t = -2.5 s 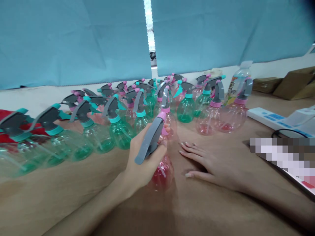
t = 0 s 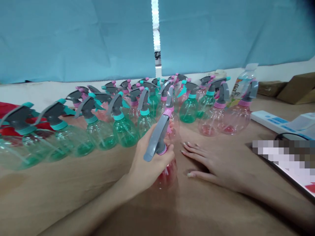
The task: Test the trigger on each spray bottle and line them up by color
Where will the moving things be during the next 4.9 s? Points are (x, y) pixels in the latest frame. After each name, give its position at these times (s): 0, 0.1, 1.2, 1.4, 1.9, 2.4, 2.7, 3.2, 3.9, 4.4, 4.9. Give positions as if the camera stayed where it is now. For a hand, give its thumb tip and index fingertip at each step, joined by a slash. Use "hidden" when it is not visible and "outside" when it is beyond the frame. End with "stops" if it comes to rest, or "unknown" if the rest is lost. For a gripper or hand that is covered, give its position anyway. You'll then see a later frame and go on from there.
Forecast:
pink spray bottle with gray head: (164, 155) (164, 155) (167, 150) (176, 148) (203, 129) (195, 117) (193, 115) (191, 113) (192, 111) stops
pink spray bottle with gray head: (215, 113) (215, 113) (215, 113) (215, 113) (215, 113) (215, 113) (215, 113) (215, 113) (215, 113) (220, 108) (230, 131)
left hand: (170, 145)/(172, 129) (169, 144)/(171, 129) (174, 140)/(172, 126) (186, 134)/(181, 119) (221, 117)/(207, 104) (181, 145)/(179, 138) (177, 155)/(176, 150) (181, 152)/(181, 147) (200, 149)/(199, 143) (210, 154)/(211, 148) (225, 139)/(215, 126)
right hand: (190, 175)/(183, 151) (190, 175)/(183, 151) (191, 174)/(184, 145) (192, 174)/(184, 145) (199, 141)/(203, 127) (190, 124)/(198, 112) (189, 120)/(197, 111) (186, 118)/(195, 107) (221, 113)/(225, 106) (213, 112)/(220, 107) (225, 138)/(230, 128)

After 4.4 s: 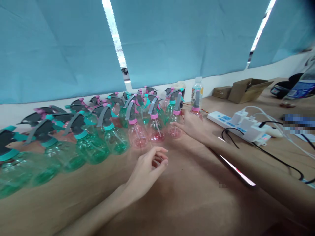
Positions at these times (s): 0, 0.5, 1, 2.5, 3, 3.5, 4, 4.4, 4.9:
pink spray bottle with gray head: (176, 118) (181, 139) (150, 168) (92, 173) (91, 174) (92, 172) (92, 172) (92, 173) (94, 175)
left hand: (165, 161)/(167, 155) (173, 146)/(167, 135) (163, 145)/(155, 129) (116, 160)/(116, 160) (117, 158)/(120, 156) (117, 157)/(117, 156) (118, 156)/(119, 156) (118, 156)/(118, 156) (118, 158)/(123, 156)
right hand: (172, 121)/(178, 116) (176, 145)/(181, 134) (146, 179)/(156, 158) (152, 187)/(146, 165) (152, 187)/(146, 164) unknown

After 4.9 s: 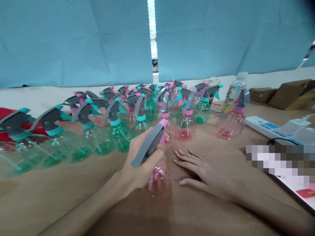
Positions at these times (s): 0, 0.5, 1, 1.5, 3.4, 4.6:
left hand: (159, 148)/(164, 147) (157, 148)/(156, 150) (159, 149)/(153, 151) (158, 149)/(154, 151) unknown

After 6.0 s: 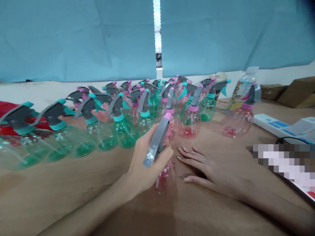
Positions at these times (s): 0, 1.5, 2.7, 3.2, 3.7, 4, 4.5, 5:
pink spray bottle with gray head: (162, 158) (163, 160) (225, 155) (225, 125) (214, 113) (213, 111) (213, 113) (213, 113)
left hand: (165, 148)/(170, 143) (167, 149)/(171, 143) (251, 135)/(234, 120) (217, 146)/(207, 131) (201, 156)/(201, 149) (202, 154)/(203, 149) (215, 156)/(216, 149) (221, 157)/(222, 151)

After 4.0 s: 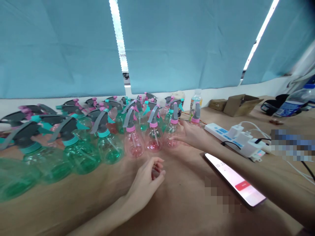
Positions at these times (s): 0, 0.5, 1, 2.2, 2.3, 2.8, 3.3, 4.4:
pink spray bottle with gray head: (195, 120) (195, 120) (198, 127) (103, 202) (103, 202) (94, 202) (91, 202) (95, 196)
left hand: (162, 172)/(163, 165) (171, 171)/(173, 165) (174, 173)/(176, 167) (125, 172)/(123, 149) (123, 172)/(124, 152) (115, 178)/(123, 166) (112, 181)/(117, 173) (117, 175)/(121, 168)
right hand: (172, 136)/(177, 125) (194, 135)/(198, 126) (191, 132)/(196, 122) outside/(113, 180) outside/(117, 179) (148, 212)/(144, 178) (148, 211)/(144, 178) (149, 209)/(145, 179)

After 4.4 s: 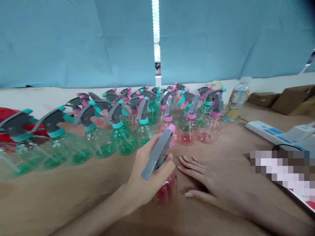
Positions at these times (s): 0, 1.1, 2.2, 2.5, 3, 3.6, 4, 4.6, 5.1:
left hand: (167, 157)/(172, 150) (172, 163)/(180, 145) (171, 160)/(176, 150) (171, 158)/(176, 149) (171, 158)/(177, 132) (168, 166)/(176, 162) (170, 160)/(176, 145) (169, 159)/(172, 154) (169, 162)/(173, 155)

